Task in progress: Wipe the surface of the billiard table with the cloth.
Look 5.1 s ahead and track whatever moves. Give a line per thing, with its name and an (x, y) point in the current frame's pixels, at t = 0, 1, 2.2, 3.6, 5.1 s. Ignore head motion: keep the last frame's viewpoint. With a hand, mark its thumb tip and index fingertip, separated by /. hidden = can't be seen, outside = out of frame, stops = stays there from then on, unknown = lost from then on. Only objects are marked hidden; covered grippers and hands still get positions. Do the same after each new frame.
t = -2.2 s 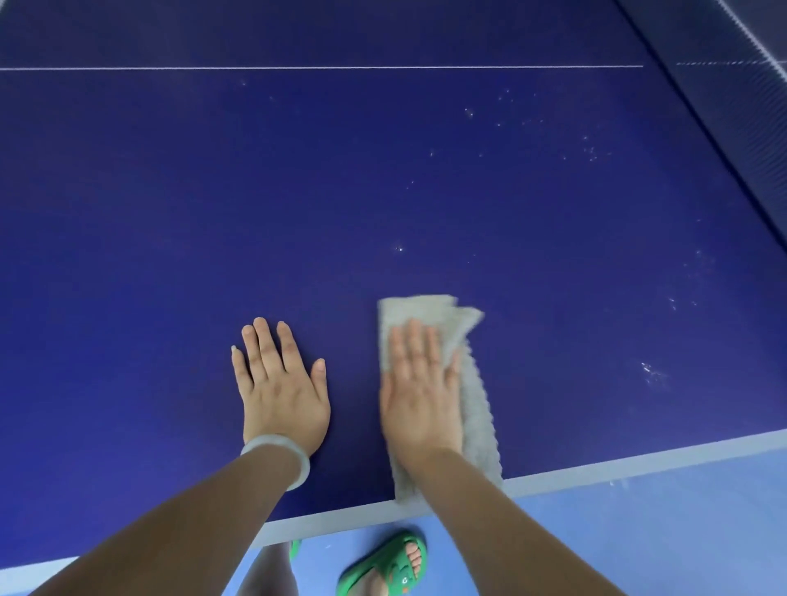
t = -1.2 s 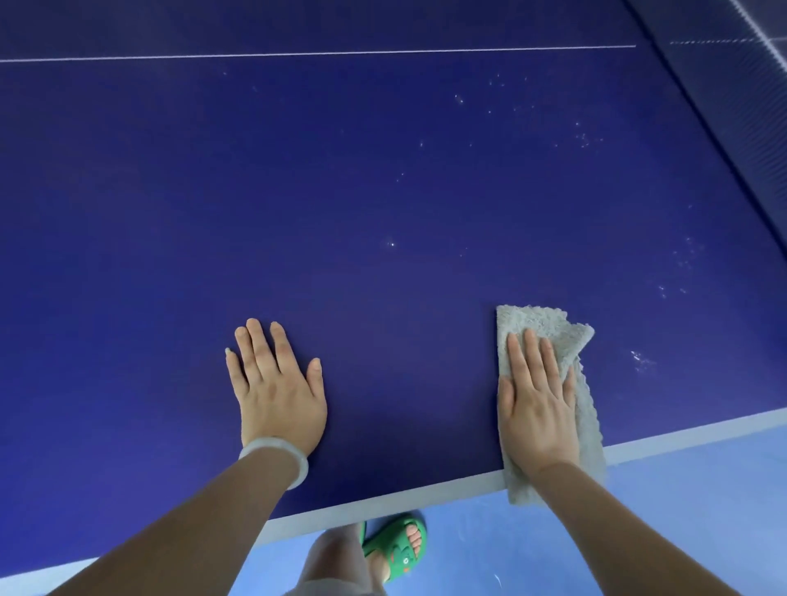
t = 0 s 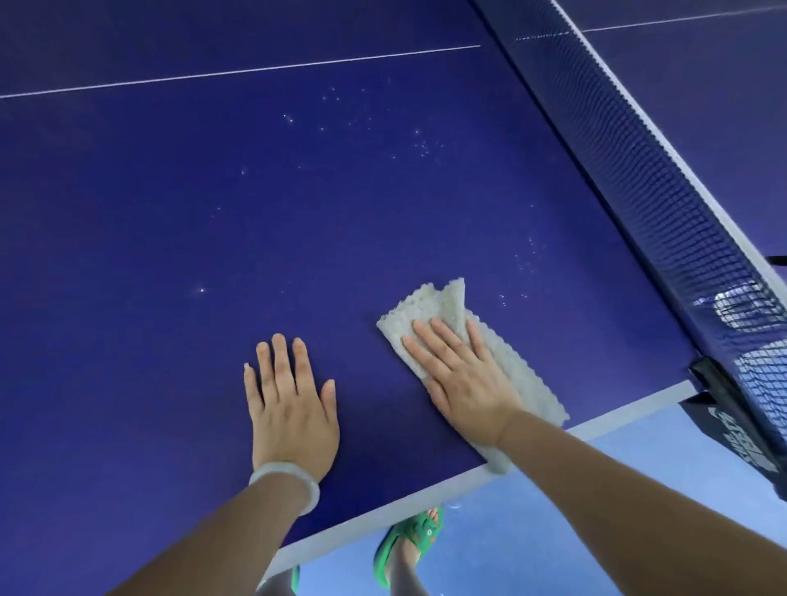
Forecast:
light gray cleaning cloth: (473, 372) (451, 380) (633, 367) (656, 369) (648, 341)
left hand: (323, 382)/(292, 350) (324, 381)/(290, 351) (461, 357)/(433, 321) stops
right hand: (432, 374)/(415, 335) (404, 366)/(406, 322) (613, 337)/(645, 313) (629, 355)/(636, 321) (622, 312)/(631, 281)

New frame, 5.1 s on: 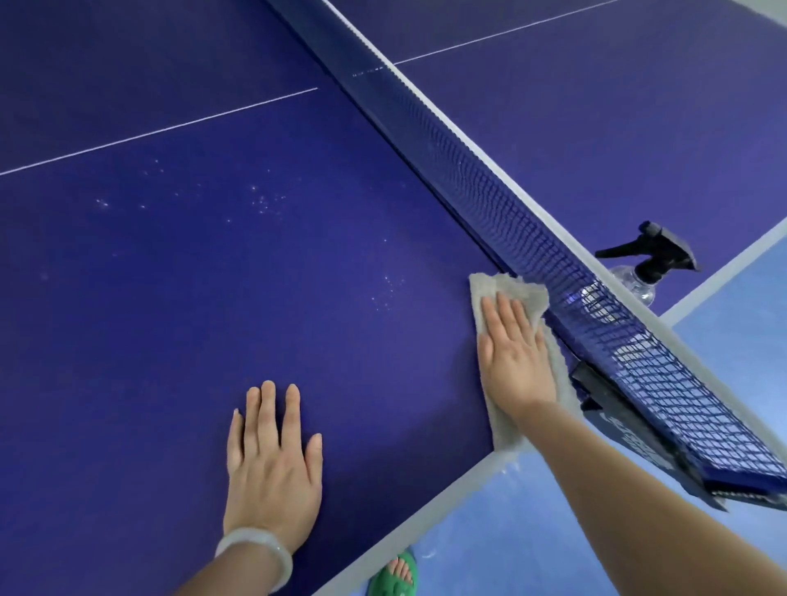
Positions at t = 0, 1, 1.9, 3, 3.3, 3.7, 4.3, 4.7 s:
light gray cleaning cloth: (520, 359) (470, 328) (450, 238) (433, 252) (390, 260) (398, 224) (346, 144) (355, 124)
left hand: (309, 436)/(283, 397) (287, 345)/(256, 325) (293, 324)/(255, 314) (289, 326)/(256, 316) (289, 313)/(262, 313) (252, 258)/(209, 257) (247, 253)/(211, 258) (249, 252)/(211, 257)
right hand: (488, 334)/(492, 298) (445, 300)/(460, 267) (417, 224)/(415, 196) (405, 237)/(416, 210) (356, 248)/(358, 213) (370, 206)/(375, 176) (314, 132)/(310, 113) (322, 109)/(319, 96)

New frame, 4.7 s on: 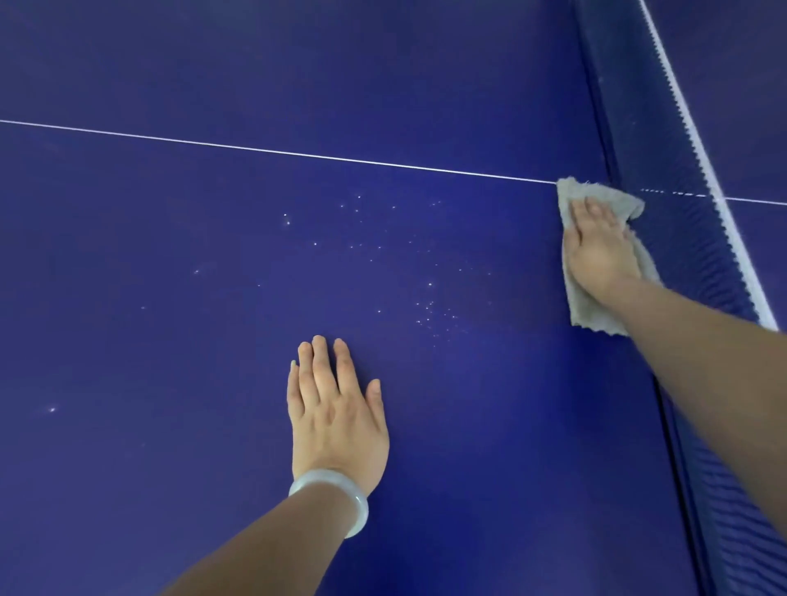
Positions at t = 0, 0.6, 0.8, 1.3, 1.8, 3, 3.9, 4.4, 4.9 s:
light gray cleaning cloth: (605, 258) (562, 261) (499, 219) (553, 307) (558, 438) (403, 275) (436, 224) (459, 277) (383, 403)
left hand: (369, 381)/(334, 346) (366, 381)/(333, 347) (367, 382)/(334, 352) (362, 379)/(330, 345) (366, 382)/(331, 348) (257, 331)/(225, 301) stops
right hand: (574, 223)/(580, 200) (531, 231)/(532, 203) (471, 193)/(472, 167) (519, 279)/(513, 244) (522, 392)/(546, 351) (370, 245)/(388, 213) (403, 201)/(404, 174) (428, 252)/(429, 218) (343, 373)/(354, 326)

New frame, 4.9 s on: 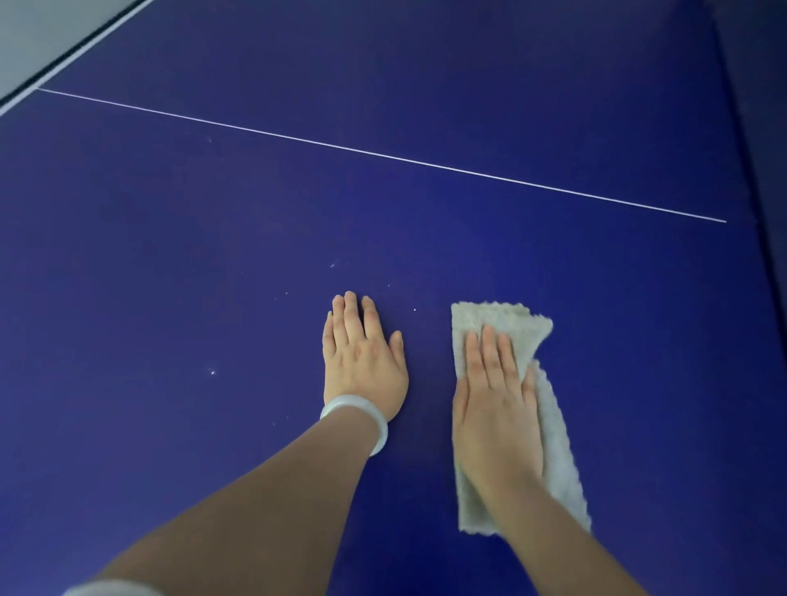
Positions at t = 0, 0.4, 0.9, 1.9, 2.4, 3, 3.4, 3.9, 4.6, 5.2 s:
light gray cleaning cloth: (510, 415) (471, 465) (471, 466) (312, 585) (417, 402) (420, 301) (399, 322) (388, 450) (236, 495) (214, 425)
left hand: (393, 330)/(360, 296) (379, 345)/(362, 305) (205, 465)/(203, 411) (159, 399)/(148, 359) (166, 373)/(154, 339) (162, 369)/(158, 341) (161, 368)/(158, 337) (163, 370)/(157, 338) (160, 372)/(158, 339) outside/(18, 339)
right hand: (472, 380)/(483, 336) (436, 419)/(458, 371) (438, 419)/(463, 374) (301, 521)/(349, 478) (406, 358)/(446, 333) (397, 268)/(416, 240) (371, 299)/(363, 267) (363, 410)/(380, 364) (236, 445)/(280, 406) (203, 381)/(242, 344)

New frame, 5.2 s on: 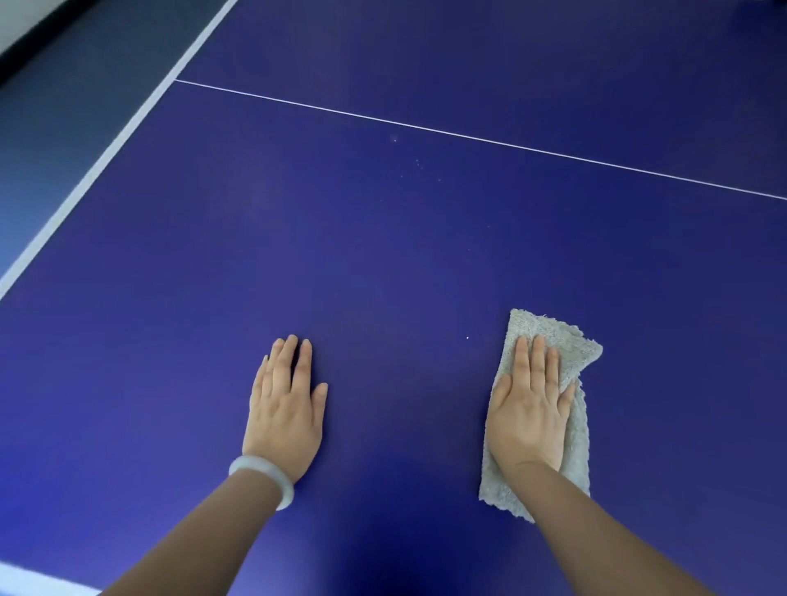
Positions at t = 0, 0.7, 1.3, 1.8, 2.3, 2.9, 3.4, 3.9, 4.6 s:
light gray cleaning cloth: (539, 414) (528, 456) (481, 340) (456, 240) (454, 191) (391, 179) (407, 218) (429, 257) (491, 299)
left hand: (318, 381)/(299, 348) (314, 385)/(299, 354) (309, 276)/(284, 249) (307, 276)/(285, 257) (306, 277)/(285, 260) (305, 277)/(285, 260) (307, 276)/(286, 257) (304, 273)/(284, 254) (306, 281)/(284, 255)
right hand: (516, 376)/(533, 340) (523, 414)/(562, 390) (475, 305)/(509, 282) (441, 212)/(459, 184) (430, 167)/(439, 145) (365, 166)/(351, 145) (378, 210)/(358, 188) (396, 248)/(375, 224) (460, 271)/(458, 241)

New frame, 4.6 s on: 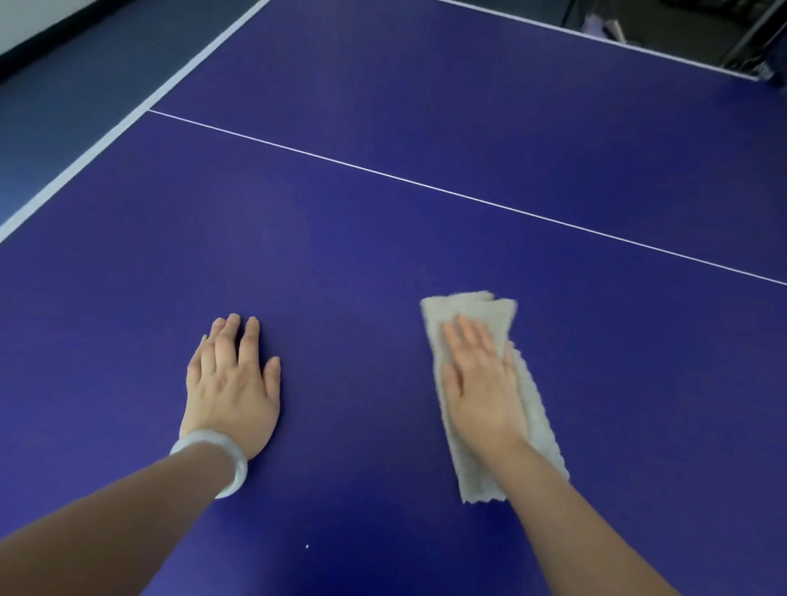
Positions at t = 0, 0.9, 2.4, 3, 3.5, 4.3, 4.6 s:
light gray cleaning cloth: (488, 396) (428, 443) outside outside outside outside outside
left hand: (268, 360)/(244, 324) (174, 507)/(175, 447) (179, 502)/(178, 439) outside outside outside outside
right hand: (453, 358)/(452, 320) (392, 401)/(403, 354) outside/(384, 531) outside outside outside/(291, 554) (94, 577)/(118, 500)

